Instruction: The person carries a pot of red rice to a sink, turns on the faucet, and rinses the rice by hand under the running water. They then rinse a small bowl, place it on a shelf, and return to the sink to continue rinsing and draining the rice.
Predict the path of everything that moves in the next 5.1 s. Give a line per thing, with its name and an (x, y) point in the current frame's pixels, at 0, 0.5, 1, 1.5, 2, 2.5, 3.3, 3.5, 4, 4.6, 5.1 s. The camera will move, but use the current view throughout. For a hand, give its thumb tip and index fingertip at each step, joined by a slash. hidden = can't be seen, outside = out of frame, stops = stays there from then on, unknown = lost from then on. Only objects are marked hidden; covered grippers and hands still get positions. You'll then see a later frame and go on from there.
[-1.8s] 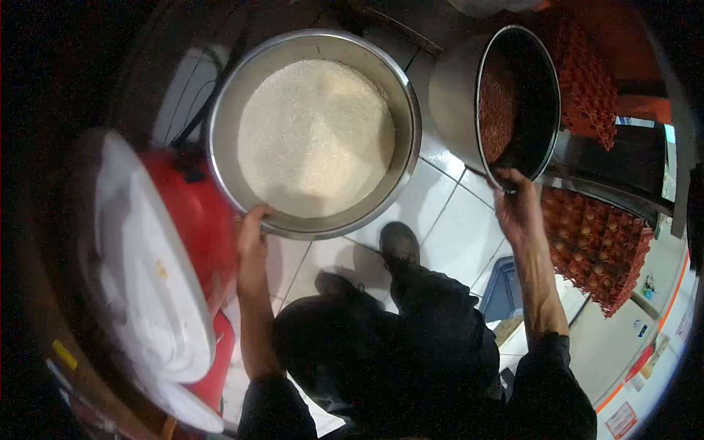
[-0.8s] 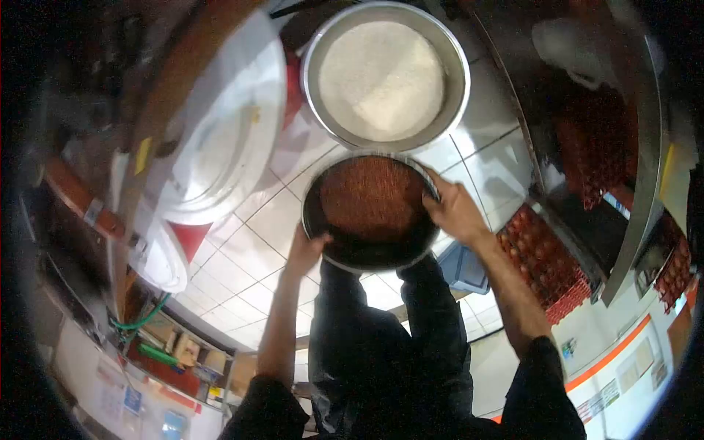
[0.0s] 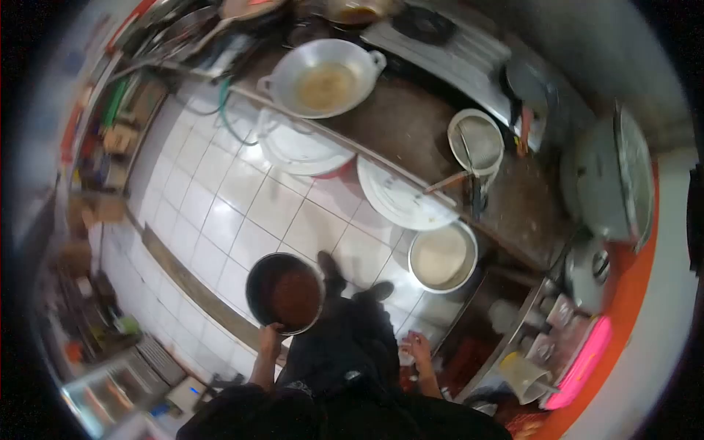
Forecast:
dark metal pot of red rice: (285, 293) (199, 354) (171, 350) (134, 322) (108, 323) (85, 336) (70, 340) (77, 337) (90, 330) stops
left hand: (280, 324)/(284, 323) (240, 357)/(240, 363) (203, 335)/(209, 342) (163, 316)/(172, 322) (129, 324)/(138, 327) (101, 333)/(105, 337) (80, 340)/(84, 344) (87, 336)/(91, 341) (102, 327)/(105, 327) (108, 336)/(111, 333) (116, 337)/(119, 333)
right hand: (409, 333)/(408, 330) (368, 286)/(371, 284) (104, 130)/(108, 125) (50, 227)/(51, 227) (101, 260)/(105, 260) (36, 259)/(36, 258) (58, 303)/(59, 303) (59, 309)/(60, 308) (69, 321)/(71, 321) (81, 331)/(80, 334) (72, 336)/(73, 336)

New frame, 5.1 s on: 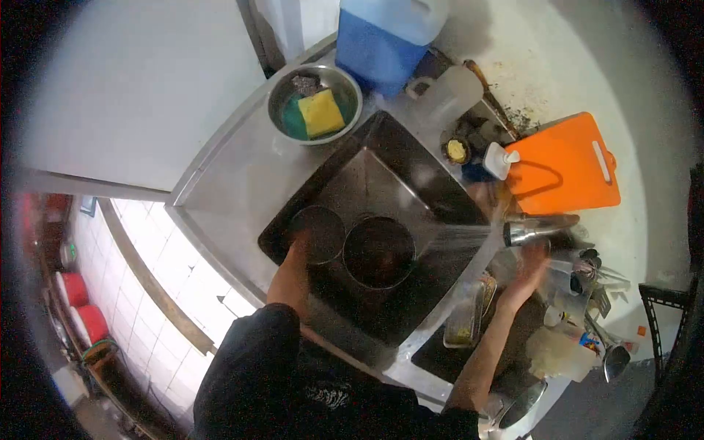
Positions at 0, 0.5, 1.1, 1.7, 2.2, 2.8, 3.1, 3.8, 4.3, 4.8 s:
dark metal pot of red rice: (378, 252) (378, 252) (378, 252) (378, 252) (378, 252) (386, 253) (389, 250) (398, 239) stops
small steel bowl: (317, 234) (338, 231) (323, 229) (322, 212) (298, 232) (310, 234) (308, 240) stops
yellow and green sponge: (320, 113) (320, 113) (320, 113) (320, 113) (320, 113) (320, 113) (320, 113) (310, 104) (300, 118) (305, 120)
left hand: (304, 218)/(298, 225) (323, 226)/(308, 218) (316, 228)/(312, 211) (314, 217)/(315, 201) (293, 235)/(292, 222) (291, 238)/(289, 223) (286, 245)/(281, 229) (285, 241)/(282, 227) (282, 235)/(282, 209) (282, 235)/(283, 209)
right hand: (537, 253)/(543, 243) (482, 252)/(496, 240) (512, 225)/(531, 227) (501, 215)/(543, 220) (307, 120)/(317, 106) (377, 278)/(376, 276) (380, 276)/(377, 273) (310, 110)/(320, 91) (291, 127)/(313, 108) (305, 88)/(320, 75)

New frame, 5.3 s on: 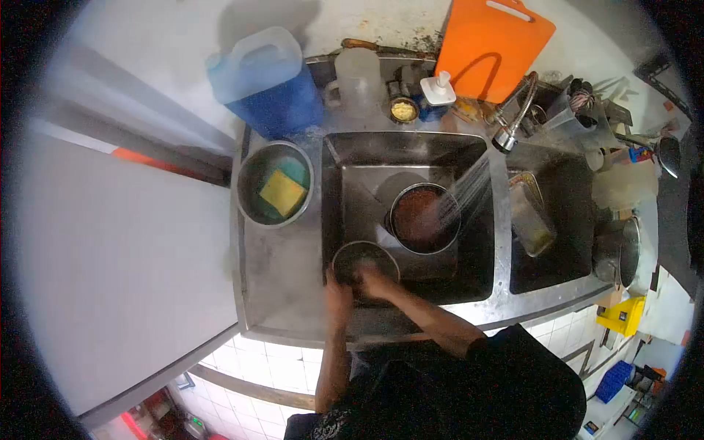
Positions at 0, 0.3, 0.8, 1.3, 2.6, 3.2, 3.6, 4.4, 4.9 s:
small steel bowl: (365, 269) (364, 270) (370, 270) (370, 270) (374, 270) (369, 271) (382, 269) (369, 271) (364, 257)
steel wool scrubber: (361, 271) (370, 262) (366, 288) (371, 282) (391, 283) (375, 254) (373, 269) (358, 243) (254, 182)
left hand: (342, 282)/(329, 261) (342, 281)/(331, 261) (349, 280)/(337, 260) (352, 277)/(340, 253) (351, 285)/(341, 260) (348, 278)/(337, 256) (359, 275)/(349, 258) (353, 276)/(338, 258) (349, 267)/(331, 259)
right hand: (354, 277)/(357, 266) (367, 276)/(367, 271) (367, 283)/(364, 281) (371, 273)/(367, 266) (388, 294)/(387, 284) (372, 259)/(373, 248) (370, 268)/(370, 264) (358, 242)/(360, 238) (443, 234)/(459, 232)

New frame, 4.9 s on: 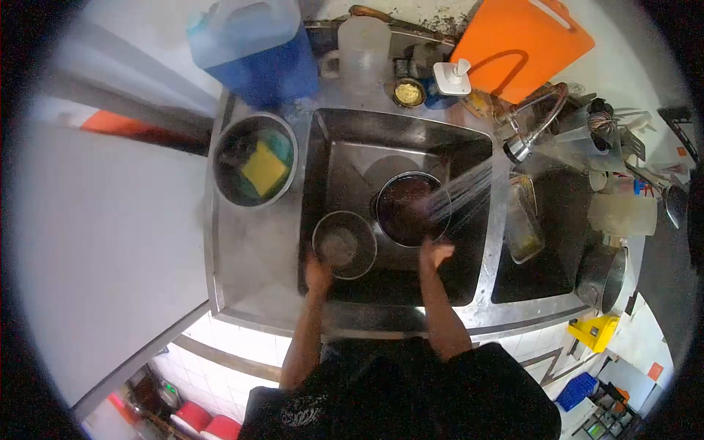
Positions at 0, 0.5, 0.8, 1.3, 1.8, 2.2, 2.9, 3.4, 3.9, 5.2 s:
dark metal pot of red rice: (414, 209) (392, 245) (370, 238) stops
small steel bowl: (344, 244) (353, 197) (397, 174) (425, 175) (433, 191) (439, 192) (442, 181) (445, 186) (442, 186) (434, 190)
left hand: (328, 253)/(310, 242) (331, 211)/(316, 206) (372, 186)/(362, 172) (407, 180)/(400, 169) (427, 176)/(428, 174) (412, 165)/(428, 175) (418, 188)/(412, 188) (418, 190)/(413, 184) (420, 189)/(407, 186) (412, 199)/(407, 189)
right hand: (430, 229)/(447, 229) (415, 262)/(424, 247) (515, 193)/(527, 184) (488, 157)/(508, 146) (434, 173)/(440, 175) (425, 201)/(426, 194) (455, 204)/(473, 190) (456, 208)/(479, 192) (449, 200)/(480, 185) (452, 199)/(462, 188)

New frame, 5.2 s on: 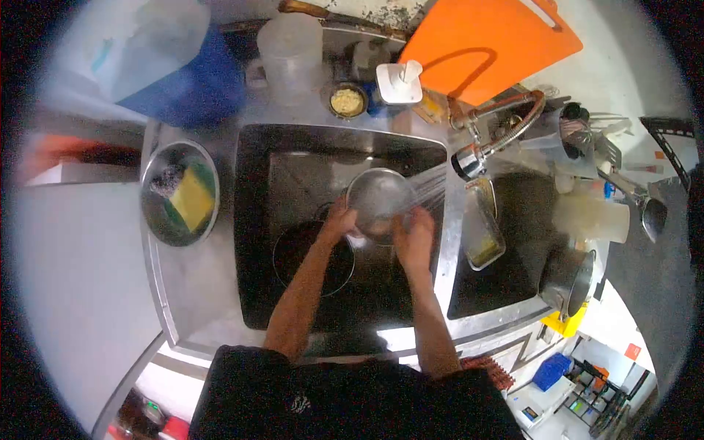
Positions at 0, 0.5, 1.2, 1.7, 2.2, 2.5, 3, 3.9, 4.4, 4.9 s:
dark metal pot of red rice: (312, 258) (312, 258) (312, 258) (312, 258) (312, 258) (312, 258) (312, 258) (321, 273) (327, 283) (312, 250)
small steel bowl: (381, 205) (376, 196) (373, 195) (374, 206) (378, 198) (377, 224) (406, 287) hidden hidden hidden
left hand: (357, 213)/(352, 200) (351, 199)/(345, 187) (348, 181)/(348, 186) (362, 181)/(362, 198) (353, 202)/(345, 178) (347, 218)/(345, 210) (359, 271)/(359, 275) unknown
right hand: (398, 217)/(410, 205) (363, 180)/(370, 169) (398, 208)/(386, 197) (380, 187)/(395, 174) (397, 222)/(410, 199) (390, 256)/(421, 227) (453, 285)/(438, 279) unknown

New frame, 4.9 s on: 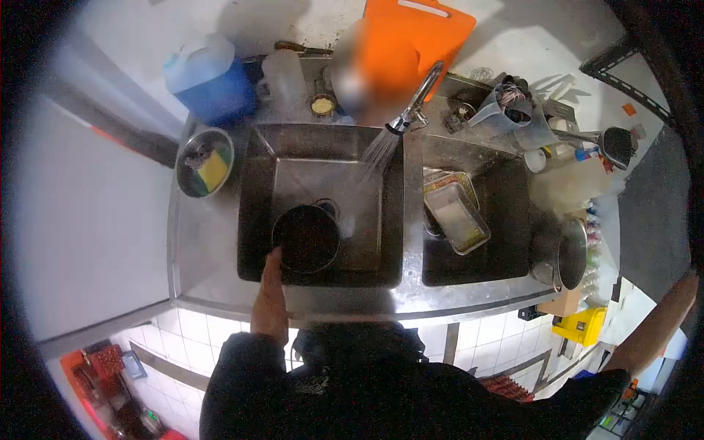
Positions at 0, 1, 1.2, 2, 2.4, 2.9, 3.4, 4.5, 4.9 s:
dark metal pot of red rice: (306, 239) (346, 206) stops
left hand: (281, 241)/(283, 247) (194, 349)/(196, 318) (290, 384)/(277, 384) unknown

